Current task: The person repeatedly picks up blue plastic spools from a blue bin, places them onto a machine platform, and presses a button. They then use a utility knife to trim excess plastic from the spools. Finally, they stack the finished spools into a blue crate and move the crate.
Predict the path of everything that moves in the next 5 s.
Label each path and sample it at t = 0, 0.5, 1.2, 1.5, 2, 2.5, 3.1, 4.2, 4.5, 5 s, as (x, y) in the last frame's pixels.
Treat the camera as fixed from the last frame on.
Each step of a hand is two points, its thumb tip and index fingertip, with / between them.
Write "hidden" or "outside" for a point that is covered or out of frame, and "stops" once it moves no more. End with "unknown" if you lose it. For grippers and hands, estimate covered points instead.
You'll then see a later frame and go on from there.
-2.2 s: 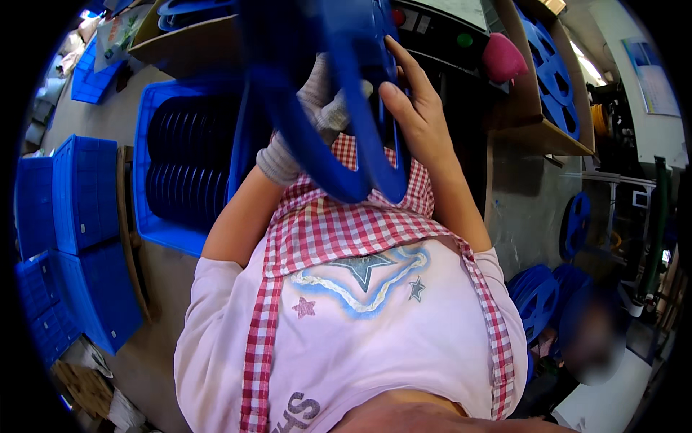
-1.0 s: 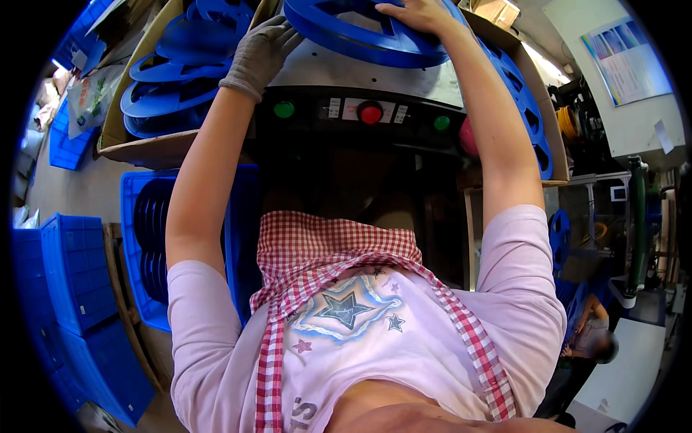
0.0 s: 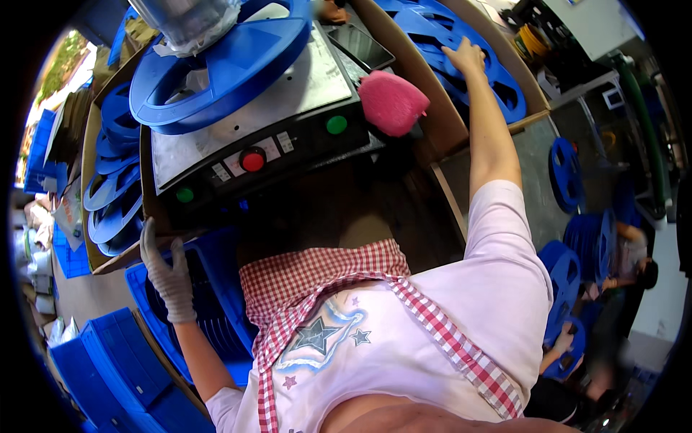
blue plastic spool: (222, 62) (222, 62) (211, 69) (93, 334) (194, 312) hidden hidden hidden hidden hidden
blue plastic spool half: (481, 76) (460, 53) (565, 194) (569, 202) (523, 167) (513, 159) (547, 179) (314, 219) (383, 246) (316, 274)
blue plastic spool half: hidden hidden hidden hidden hidden hidden (140, 108) (339, 246) (315, 232) (253, 281)
left hand: (174, 239)/(152, 218) (162, 195)/(149, 160) (160, 93)/(161, 76) (64, 323)/(63, 311) (163, 304)/(159, 300) (137, 270)/(129, 259) (139, 125)/(139, 129) (274, 309)/(243, 294) (323, 306)/(259, 250) (256, 309)/(210, 251)
right hand: (443, 48)/(465, 39) (465, 57)/(484, 46) (547, 220)/(540, 190) (553, 229)/(531, 191) (507, 189)/(461, 161) (500, 199)/(465, 160) (529, 216)/(512, 178) (336, 267)/(308, 240) (299, 250)/(281, 205) (272, 289)/(254, 234)

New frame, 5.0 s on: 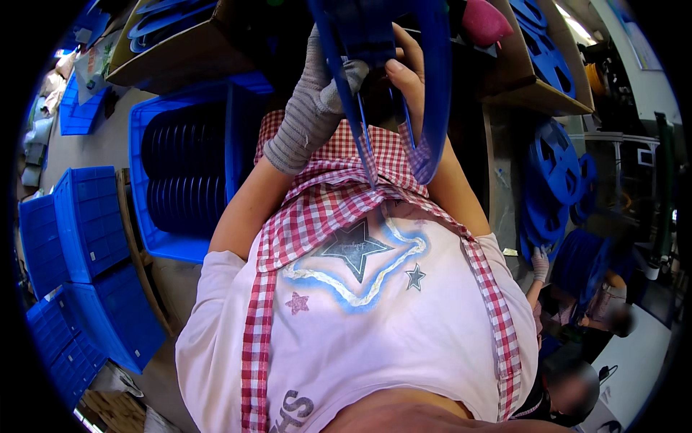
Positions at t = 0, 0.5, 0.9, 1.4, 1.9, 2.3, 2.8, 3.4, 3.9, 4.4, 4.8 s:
blue plastic spool half: (430, 76) (442, 71) (341, 50) outside outside outside outside outside outside (109, 99) (206, 156)
blue plastic spool half: (344, 76) (365, 74) (275, 70) outside outside outside outside outside outside (113, 107) (210, 162)
blue plastic spool half: hidden hidden hidden hidden hidden hidden (547, 68) (556, 67) (583, 104) (552, 102) (518, 67)
left hand: (364, 72)/(334, 17) (368, 70)/(340, 17) (367, 67)/(364, 30) outside outside (273, 12)/outside (244, 25)/outside outside outside (88, 122)/(86, 95) (172, 148)/(168, 142)
right hand: (385, 66)/(387, 24) (386, 63)/(386, 25) (383, 61)/(396, 10) outside outside (455, 18)/outside (541, 53)/(560, 57) (568, 73)/(578, 80) (568, 129)/(554, 109) (563, 127)/(531, 87) (540, 88)/(503, 59)

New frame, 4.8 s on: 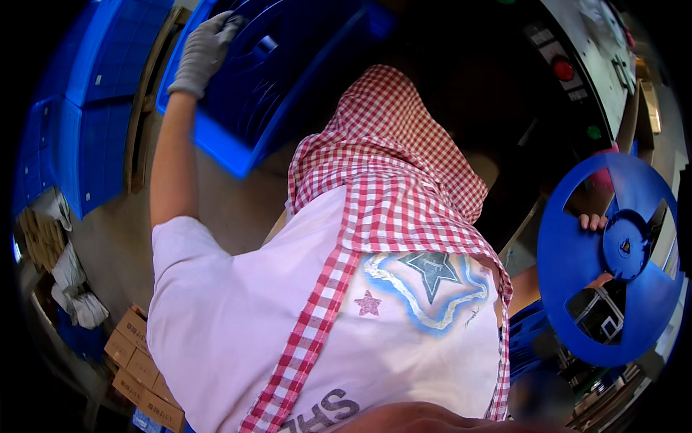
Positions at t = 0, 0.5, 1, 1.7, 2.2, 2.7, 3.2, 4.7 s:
blue plastic spool half: (616, 254) (622, 256) (629, 276) (571, 133) (582, 163) (556, 120) (475, 73) (536, 81)
blue plastic spool half: hidden hidden outside (574, 65) (592, 146) (560, 120) (455, 67) (471, 46)
left hand: (233, 24)/(233, 13) outside outside (405, 6)/(444, 16) (511, 12)/(563, 27) (569, 109)/(562, 88) (473, 65)/(482, 38) (487, 56)/outside
right hand: (611, 274)/(611, 221) (610, 284)/(614, 226) (615, 302)/(621, 249) (571, 155)/(557, 108) (592, 181)/(577, 116) (534, 114)/(580, 80) (486, 113)/(527, 69) (509, 39)/(522, 5)

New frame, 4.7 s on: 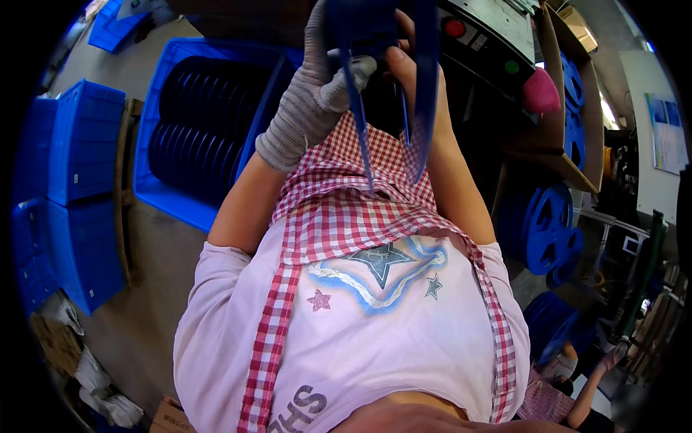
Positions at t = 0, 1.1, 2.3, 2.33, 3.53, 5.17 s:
blue plastic spool half: (424, 76) (404, 26) outside outside outside (201, 152)
blue plastic spool half: (348, 76) (359, 40) outside outside outside (202, 161)
blue plastic spool half: hidden hidden hidden hidden (597, 174) (601, 190)
left hand: (369, 77)/(355, 30) (395, 60)/(395, 27) (379, 12)/outside (377, 13)/outside outside (163, 127)/(167, 123)
right hand: (385, 52)/(392, 15) (444, 74)/(463, 12) (535, 97)/(567, 64) (533, 97)/(564, 64) (600, 181)/(608, 178) (601, 215)/(581, 175)

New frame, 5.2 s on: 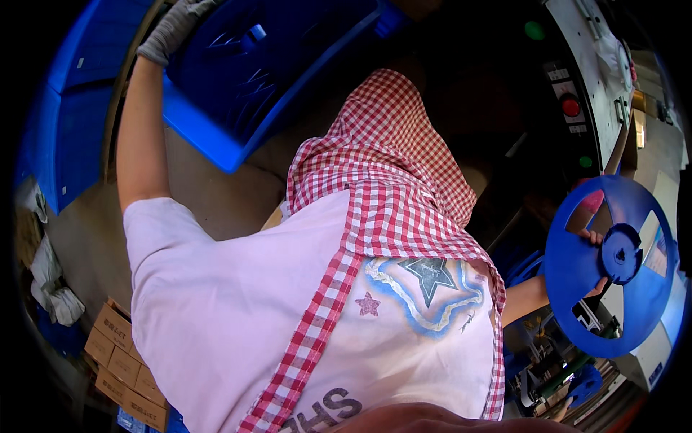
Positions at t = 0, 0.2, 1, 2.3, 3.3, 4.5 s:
blue plastic spool half: (254, 45) (264, 34) hidden hidden hidden hidden
blue plastic spool half: (251, 56) (261, 45) hidden hidden hidden hidden
blue plastic spool half: (613, 262) (614, 259) (635, 259) (621, 269) (570, 221) (569, 220)
blue plastic spool half: hidden hidden hidden hidden (562, 229) (531, 161)
left hand: (217, 2)/(221, 1) outside outside unknown
right hand: (605, 280)/(605, 242) (606, 275)/(607, 238) (615, 288)/(626, 246) (612, 278)/(616, 244) (560, 269)/(560, 218) (580, 208)/(590, 163)

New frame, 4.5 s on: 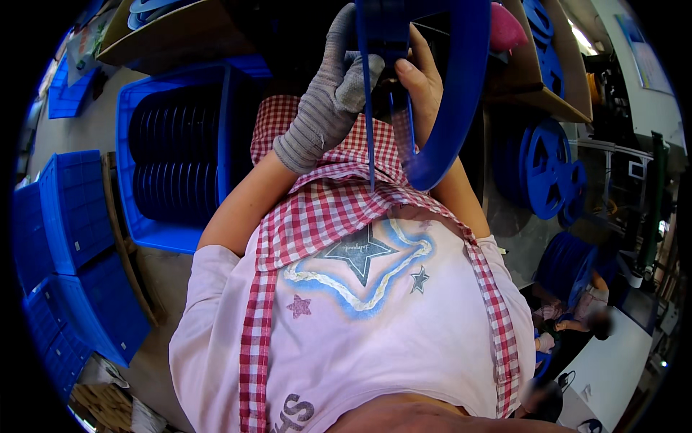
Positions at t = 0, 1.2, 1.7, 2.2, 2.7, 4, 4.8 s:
blue plastic spool half: (449, 81) (396, 15) outside outside outside outside hidden
blue plastic spool half: (365, 76) (356, 36) outside outside outside stops
small utility knife: (503, 249) (503, 249) (503, 249) (503, 249) (503, 249) (503, 249) (499, 264)
left hand: (373, 69)/(354, 26) (365, 45)/(374, 31) outside outside outside (344, 117)/(353, 106) outside
right hand: (398, 62)/(402, 26) (439, 50)/outside outside outside (466, 25)/outside (495, 111)/(496, 104) (500, 257)/(497, 259)

